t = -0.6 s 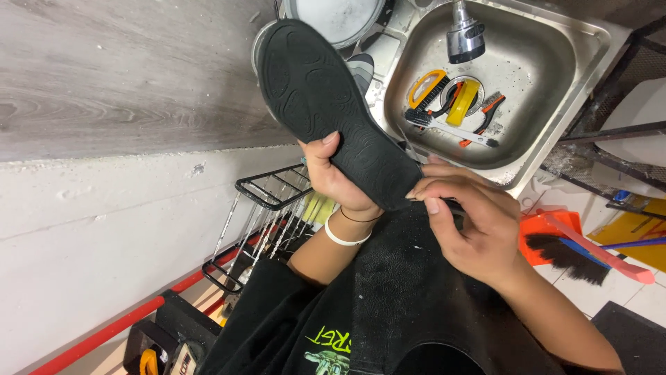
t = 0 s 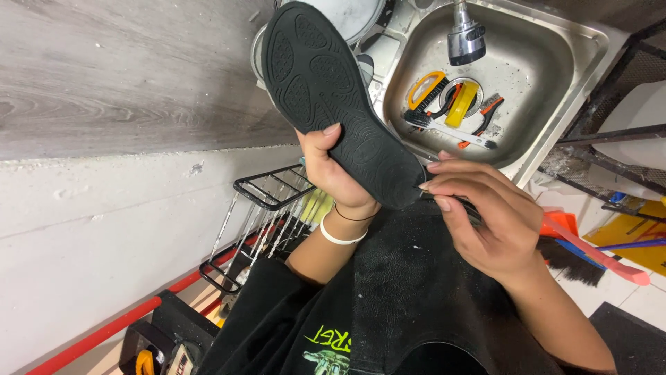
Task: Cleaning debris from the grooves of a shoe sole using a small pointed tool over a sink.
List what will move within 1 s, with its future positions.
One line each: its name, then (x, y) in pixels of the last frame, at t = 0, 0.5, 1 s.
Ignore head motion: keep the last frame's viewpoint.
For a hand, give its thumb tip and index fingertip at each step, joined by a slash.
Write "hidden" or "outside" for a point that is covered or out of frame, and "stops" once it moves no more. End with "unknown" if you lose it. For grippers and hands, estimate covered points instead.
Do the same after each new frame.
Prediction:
left hand: (332, 131)/(318, 113) (333, 152)/(294, 127) (308, 154)/(269, 131)

